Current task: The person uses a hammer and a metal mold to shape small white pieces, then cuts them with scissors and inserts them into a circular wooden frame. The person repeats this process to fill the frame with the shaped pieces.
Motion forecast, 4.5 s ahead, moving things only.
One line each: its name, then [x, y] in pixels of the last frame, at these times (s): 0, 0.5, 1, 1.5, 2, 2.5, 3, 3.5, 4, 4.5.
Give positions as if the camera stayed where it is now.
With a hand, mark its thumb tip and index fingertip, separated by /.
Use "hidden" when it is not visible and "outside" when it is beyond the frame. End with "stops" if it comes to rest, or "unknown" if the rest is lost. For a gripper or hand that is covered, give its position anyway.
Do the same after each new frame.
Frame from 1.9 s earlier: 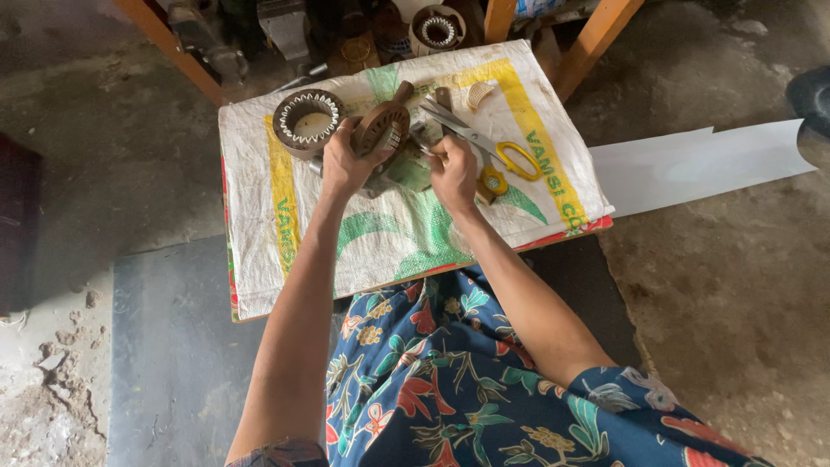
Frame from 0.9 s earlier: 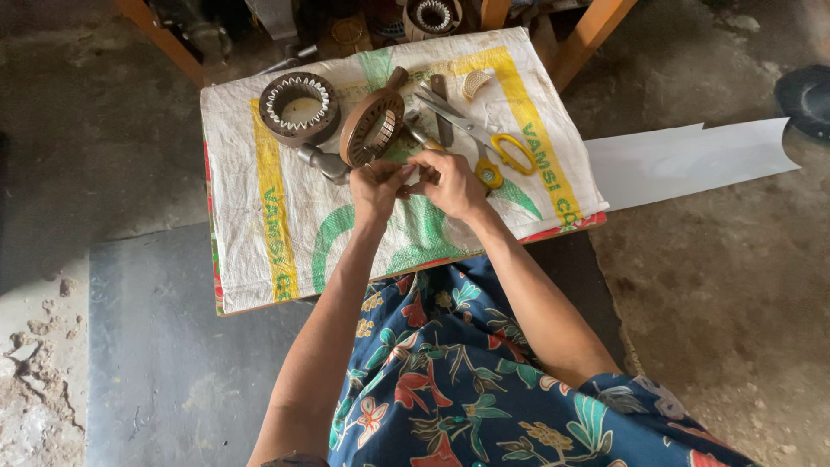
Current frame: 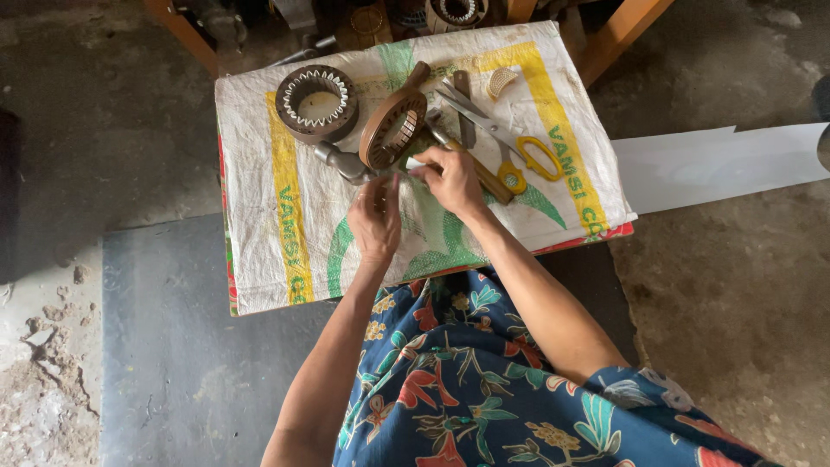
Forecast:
left hand: [396, 183]/[390, 177] [381, 150]/[362, 127] [380, 152]/[368, 140] stops
right hand: [415, 168]/[412, 162] [418, 159]/[409, 152] [424, 159]/[415, 152] [427, 153]/[420, 153] [426, 164]/[420, 160] [417, 160]/[417, 150] [414, 157]/[414, 154] [412, 155]/[415, 159] [415, 154]/[409, 147] [422, 158]/[419, 159]

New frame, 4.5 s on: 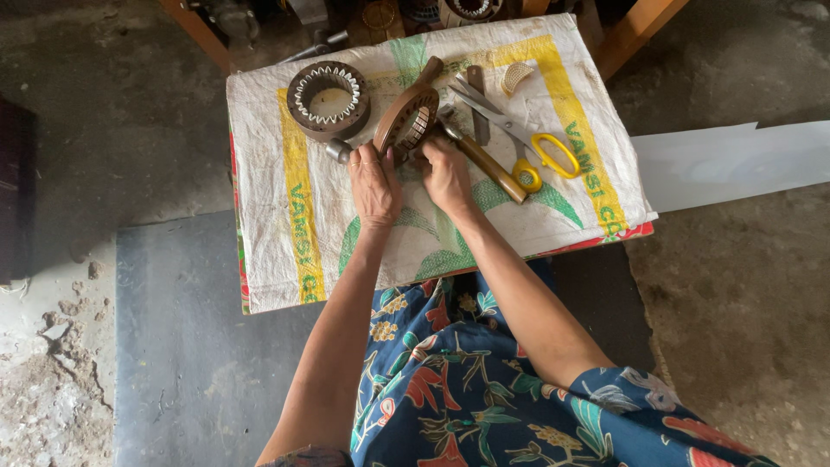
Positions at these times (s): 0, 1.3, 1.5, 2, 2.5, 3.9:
small white paper piece: hidden [438, 159] [438, 161] [436, 162] [434, 164] [472, 150]
left hand: [387, 152]/[374, 143] [437, 163]/[432, 157] [437, 160]/[433, 158] [428, 156]/[427, 157] [427, 158]/[427, 158] [448, 183]/[445, 165]
right hand: [427, 157]/[424, 158] [443, 163]/[442, 161] [443, 164]/[444, 162] [436, 171]/[437, 153] [434, 172]/[432, 165] [471, 154]/[477, 160]

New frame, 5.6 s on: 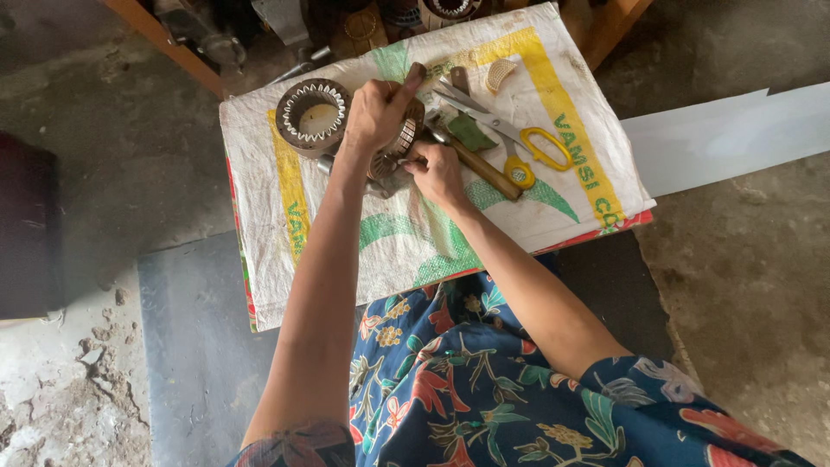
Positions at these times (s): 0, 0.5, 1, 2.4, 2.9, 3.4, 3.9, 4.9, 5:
left hand: [414, 83]/[406, 105] [398, 84]/[398, 100] [400, 86]/[399, 99] [407, 98]/[411, 92] [414, 99]/[416, 102] [414, 94]/[410, 107] [420, 100]/[408, 109] [428, 113]/[429, 107] [429, 114]/[428, 108]

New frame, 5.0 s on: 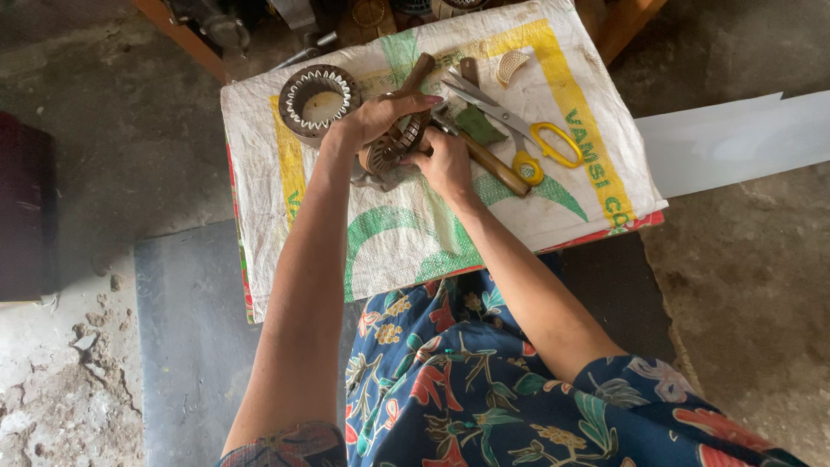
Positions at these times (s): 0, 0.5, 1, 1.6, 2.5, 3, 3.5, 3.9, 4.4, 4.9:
yellow-handled scissors: [516, 125] [516, 125] [516, 125] [516, 125] [516, 125] [516, 125] [516, 125] [516, 125] [513, 126] [551, 102]
brown slotted ring frame with handle: [397, 134] [398, 133] [398, 132] [399, 131] [397, 130] [396, 117] [397, 114] [398, 115] [391, 119] [391, 119]
left hand: [433, 106]/[432, 99] [431, 103]/[436, 95] [431, 101]/[424, 104] [437, 101]/[433, 87] [428, 96]/[428, 92] [391, 91]/[375, 87] [403, 111]/[390, 88] [407, 126]/[377, 89] [404, 128]/[358, 77] [471, 146]/[464, 109]
right hand: [403, 156]/[415, 149] [408, 157]/[414, 149] [407, 154]/[415, 147] [406, 165]/[409, 162] [405, 165]/[407, 162] [441, 171]/[440, 168] [467, 164]/[471, 166] [482, 143]/[488, 143] [505, 141]/[528, 122] [545, 115]/[561, 112]

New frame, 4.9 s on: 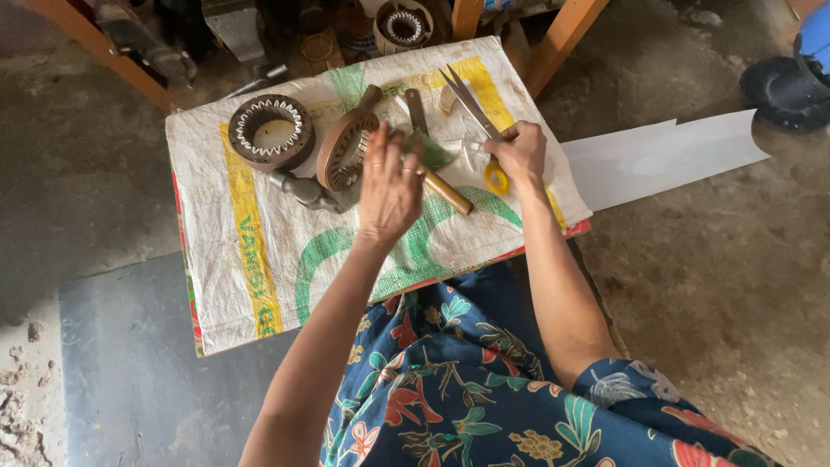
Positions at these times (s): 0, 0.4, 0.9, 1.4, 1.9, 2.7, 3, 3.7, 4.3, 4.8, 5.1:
yellow-handled scissors: [492, 132] [482, 136] [478, 131] [468, 126] [468, 126] [472, 138] [467, 143] [459, 162] [442, 168] [436, 173] [436, 174]
small white paper piece: [472, 148] [471, 144] [470, 138] [468, 132] [430, 161] [395, 198] [402, 193] [413, 163] [409, 139] stops
small green sheet: [429, 150] [429, 149] [430, 146] [430, 143] [397, 152] stops
left hand: [424, 170]/[417, 137] [463, 158]/[452, 127] [449, 142]/[447, 141] [444, 147]/[439, 125] [424, 166]/[423, 165] [389, 194]/[386, 197] [392, 191]/[389, 193] [406, 168]/[399, 156] [401, 148]/[396, 138] [404, 150]/[400, 140] [405, 151]/[403, 140]
right hand: [487, 144]/[500, 142] [478, 154]/[497, 141] [477, 154]/[480, 124] [470, 137]/[468, 129] [435, 160]/[434, 159] [477, 170]/[490, 155] [469, 189]/[486, 154] [469, 205]/[487, 174] [465, 210]/[466, 190] [460, 213]/[460, 195] [458, 215]/[460, 196]

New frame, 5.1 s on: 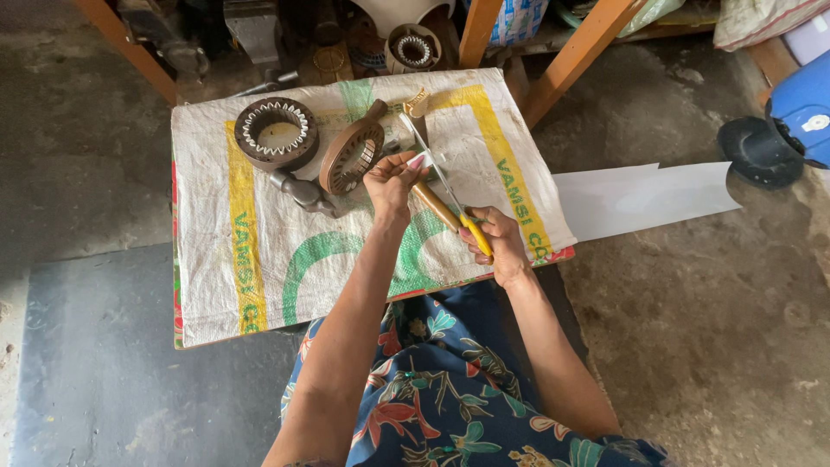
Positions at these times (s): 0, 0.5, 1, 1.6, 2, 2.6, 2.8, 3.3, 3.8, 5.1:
yellow-handled scissors: [447, 189] [447, 188] [447, 189] [444, 189] [442, 189] [440, 191] [441, 191] [462, 169] stops
small white paper piece: [420, 161] [420, 161] [424, 161] [423, 162] [422, 163] [422, 166] [421, 168] [416, 178] [420, 185] [411, 204]
left hand: [415, 166]/[414, 155] [415, 164]/[414, 156] [417, 164]/[416, 156] [416, 164]/[415, 156] [415, 165]/[415, 157] [416, 166]/[416, 160] [415, 167]/[416, 162] [407, 177]/[406, 169] [409, 190]/[407, 177] [397, 205]/[403, 201]
right hand: [463, 231]/[465, 213] [465, 234]/[464, 217] [461, 228]/[461, 217] [459, 229]/[460, 217] [458, 230]/[458, 222] [456, 230]/[454, 218] [457, 232]/[455, 219] [477, 206]/[483, 173] [428, 194]/[431, 180] [412, 212]/[413, 200]

